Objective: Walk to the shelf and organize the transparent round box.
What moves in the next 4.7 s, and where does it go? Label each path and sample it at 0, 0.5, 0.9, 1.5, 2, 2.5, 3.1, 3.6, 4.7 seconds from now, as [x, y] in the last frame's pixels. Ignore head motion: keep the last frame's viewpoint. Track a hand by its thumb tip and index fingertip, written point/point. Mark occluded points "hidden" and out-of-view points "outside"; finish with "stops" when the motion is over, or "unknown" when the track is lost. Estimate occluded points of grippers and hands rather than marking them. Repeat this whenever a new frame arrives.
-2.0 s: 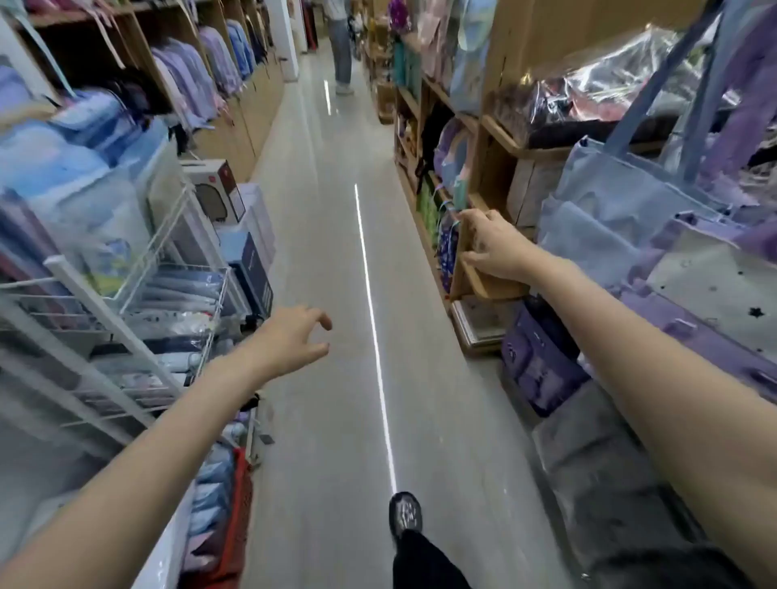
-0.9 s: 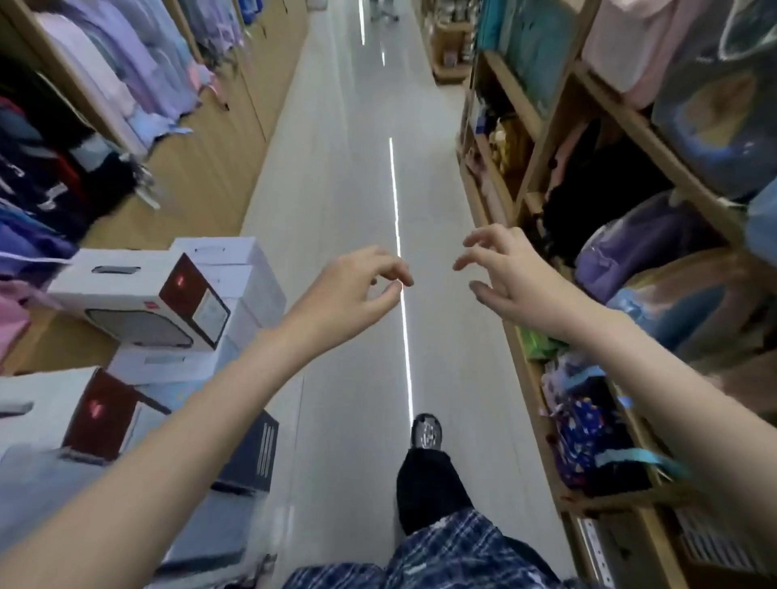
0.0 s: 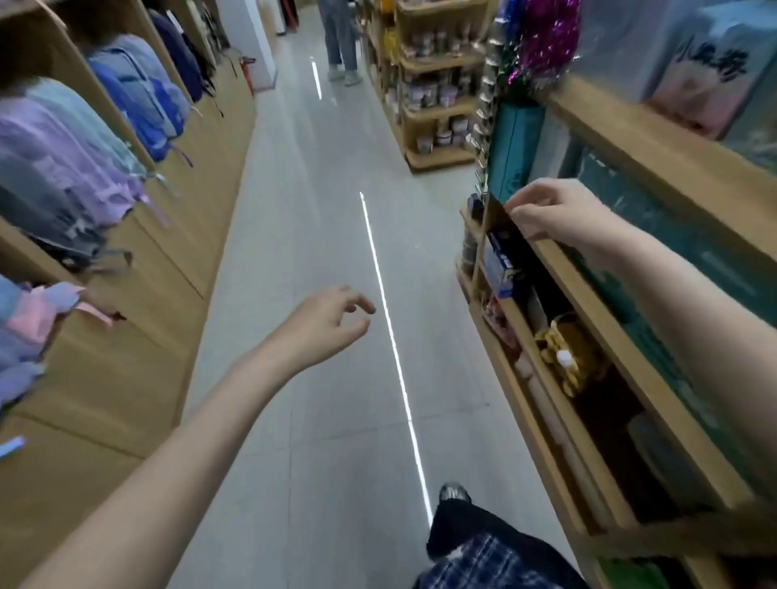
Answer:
left hand: [366, 313]/[376, 312] [349, 122]/[352, 122] [359, 47]/[362, 47] outside/[396, 1] outside outside outside outside outside
right hand: [512, 210]/[503, 207] [403, 70]/[398, 69] [421, 3]/outside outside outside outside outside outside outside

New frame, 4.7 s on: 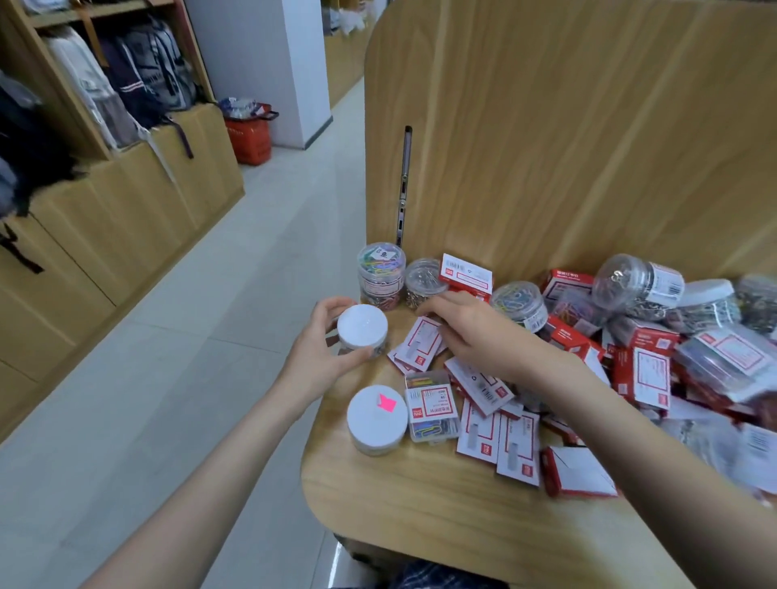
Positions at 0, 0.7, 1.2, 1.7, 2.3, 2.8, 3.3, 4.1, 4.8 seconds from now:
white-lidded jar with crumpled pink sticker: [378, 419] [372, 396] [365, 385] [360, 387] [362, 391] [381, 388] stops
flat white and red box with barcode: [466, 274] [466, 274] [466, 274] [466, 274] [466, 274] [466, 274] [469, 279] [499, 376] [499, 376]
small white staple box: hidden hidden [473, 329] [473, 329] [473, 329] [473, 329] [473, 329] [473, 327] [480, 278]
flat white and red staple box: [420, 344] [420, 344] [420, 344] [403, 344] [482, 378] [498, 398] stops
left hand: [375, 353]/[355, 303] [384, 426]/[398, 367] [368, 413]/[384, 349] [371, 409]/[374, 360] [378, 393]/[375, 353] [403, 345]/[414, 316] [388, 334]/[396, 310] [422, 351]/[431, 329] [408, 338]/[418, 320]
right hand: [442, 322]/[415, 308] [467, 409]/[432, 340] [416, 417]/[411, 355] [391, 371]/[414, 309] [481, 410]/[463, 346] [491, 324]/[498, 298] [466, 301]/[466, 261] [482, 335]/[464, 306] [498, 284]/[498, 270]

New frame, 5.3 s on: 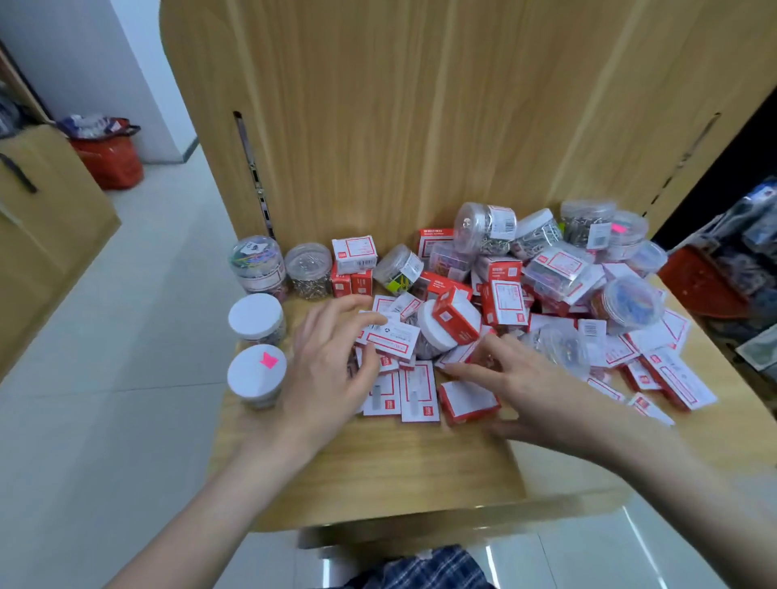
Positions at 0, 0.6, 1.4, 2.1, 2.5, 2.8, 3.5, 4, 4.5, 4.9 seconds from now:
white-lidded jar with rectangular pink sticker: [432, 328] [432, 328] [432, 328] [432, 328] [432, 328] [436, 329] [392, 255] [309, 280] [266, 273] [246, 302]
small red box with blank white face: [469, 398] [404, 269] [354, 302] stops
small red and white box: [456, 316] [456, 316] [455, 315] [358, 228] stops
left hand: [370, 340]/[381, 319] [333, 349]/[346, 323] [338, 336]/[350, 319] [303, 346]/[316, 324] [312, 352]/[324, 331] [366, 366]/[358, 315] [378, 368]/[362, 310] [282, 306]/[274, 299] [240, 349]/[234, 333] [255, 373]/[213, 332]
right hand: [481, 433]/[449, 374] [402, 294]/[414, 240] [454, 327]/[446, 290] [366, 238]/[359, 217] [393, 302]/[389, 283] [420, 360]/[403, 298] [406, 272]/[391, 226] [333, 299]/[305, 254] [271, 292]/[252, 256] [258, 317]/[243, 286]

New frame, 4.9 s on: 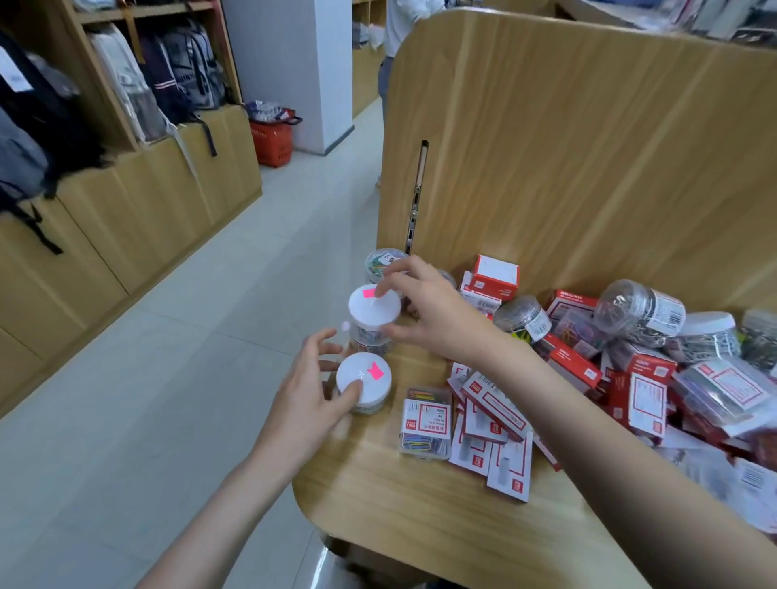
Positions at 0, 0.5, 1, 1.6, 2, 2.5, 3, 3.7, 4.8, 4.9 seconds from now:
white-lidded jar with rectangular pink sticker: [374, 311] [378, 316] [360, 318] [369, 319] [369, 319] [381, 319] [377, 307] stops
flat white and red box with barcode: [495, 406] [495, 406] [495, 406] [495, 406] [503, 405] [505, 391] [509, 388] [555, 463] [591, 524] [591, 524]
flat white and red staple box: [483, 424] [483, 424] [483, 424] [483, 424] hidden hidden hidden [499, 401] [552, 404] [561, 431]
left hand: [361, 379]/[340, 329] [389, 339]/[381, 293] [379, 339]/[372, 295] [413, 372]/[421, 329] [400, 383]/[414, 346] [390, 335]/[388, 301] [395, 324]/[368, 279] [486, 429]/[496, 376] [561, 415]/[570, 393] [558, 438]/[567, 416]
right hand: [381, 328]/[376, 296] [467, 336]/[460, 311] [441, 331]/[424, 313] [469, 413]/[487, 364] [483, 418]/[491, 377] [488, 406]/[496, 368] [488, 404]/[497, 366] [536, 490]/[543, 453] [548, 434]/[581, 389] [570, 454]/[595, 404]

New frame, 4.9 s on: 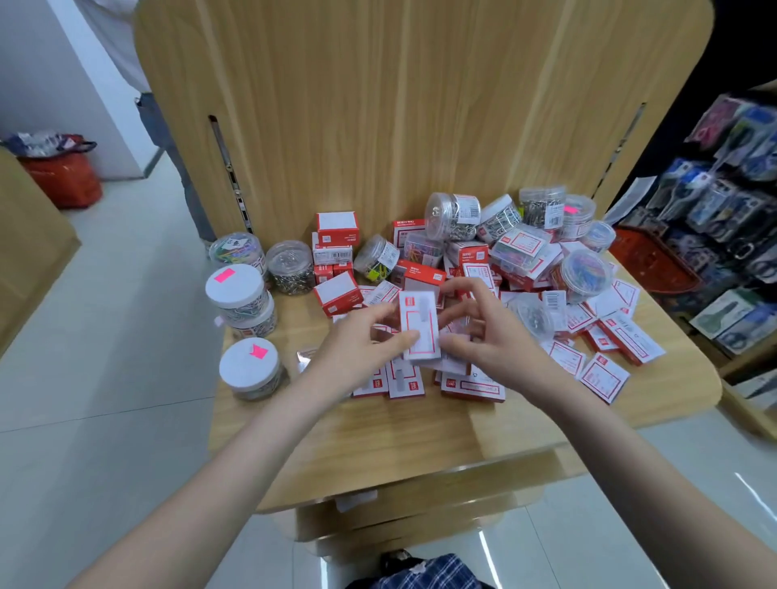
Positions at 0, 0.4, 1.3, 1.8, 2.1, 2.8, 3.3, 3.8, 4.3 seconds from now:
flat white and red staple box: [420, 324] [403, 358] stops
small red box with printed white label: [422, 277] [422, 277] [361, 261] [331, 280] [333, 286] [336, 278] stops
small white staple box: hidden hidden hidden hidden hidden [429, 283] [550, 249] [649, 279] [644, 288]
left hand: [420, 330]/[422, 311] [396, 338]/[405, 319] [326, 304]/[326, 285] [320, 299]/[309, 246] [331, 307]/[339, 275] [345, 300]/[355, 294] [452, 257]/[461, 249] [572, 242]/[569, 235] [597, 255]/[583, 249]
right hand: [434, 338]/[436, 293] [448, 330]/[440, 314] [369, 261]/[362, 249] [375, 253]/[358, 252] [399, 290]/[363, 280] [430, 300]/[435, 283] [548, 260]/[559, 247] [620, 287]/[642, 281] [644, 331]/[660, 319]

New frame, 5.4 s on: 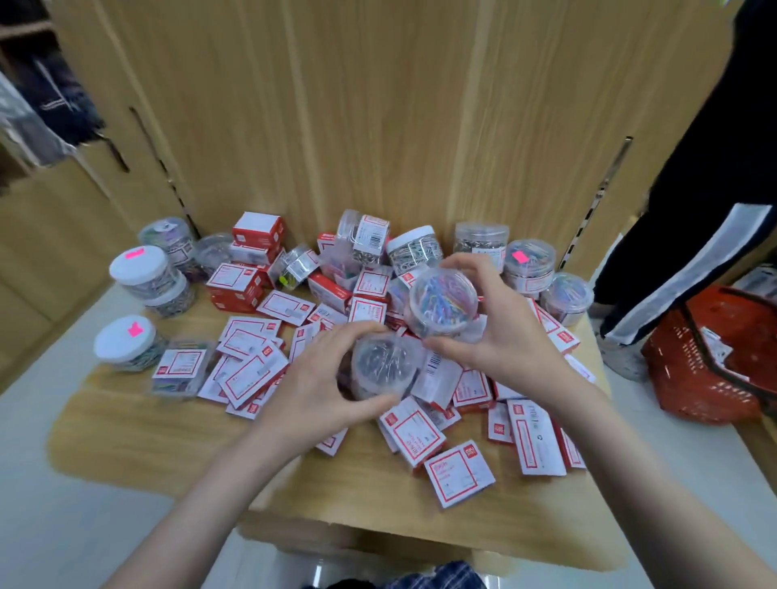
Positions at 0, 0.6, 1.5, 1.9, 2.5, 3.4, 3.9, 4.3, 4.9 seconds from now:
white-lidded jar with rectangular pink sticker: [143, 272] [143, 272] [143, 272] [153, 275] [133, 307] [132, 321] [123, 319] stops
clear round jar of silver pins: [384, 366] [187, 274] [201, 224] stops
clear round jar of blue and pink clips: [442, 302] [256, 251] [188, 258] [186, 269] [167, 264] [148, 284] stops
flat white and red staple box: [254, 373] [254, 373] [254, 373] [254, 373] [254, 373] [254, 373] [254, 373] [278, 351] [274, 342]
left hand: [400, 399]/[395, 332] [195, 285]/[168, 240] [130, 236]/[141, 222] [170, 298]/[147, 255] [146, 328]/[113, 288] [135, 343]/[101, 292] [106, 299]/[130, 260] [205, 343]/[238, 316] [246, 344]/[266, 309]
right hand: [420, 342]/[438, 266] [234, 284]/[256, 224] [164, 289]/[185, 228] [171, 298]/[177, 242] [176, 288]/[162, 253] [176, 292]/[166, 279] [228, 349]/[243, 318] [263, 355]/[272, 317] [268, 339]/[283, 304]

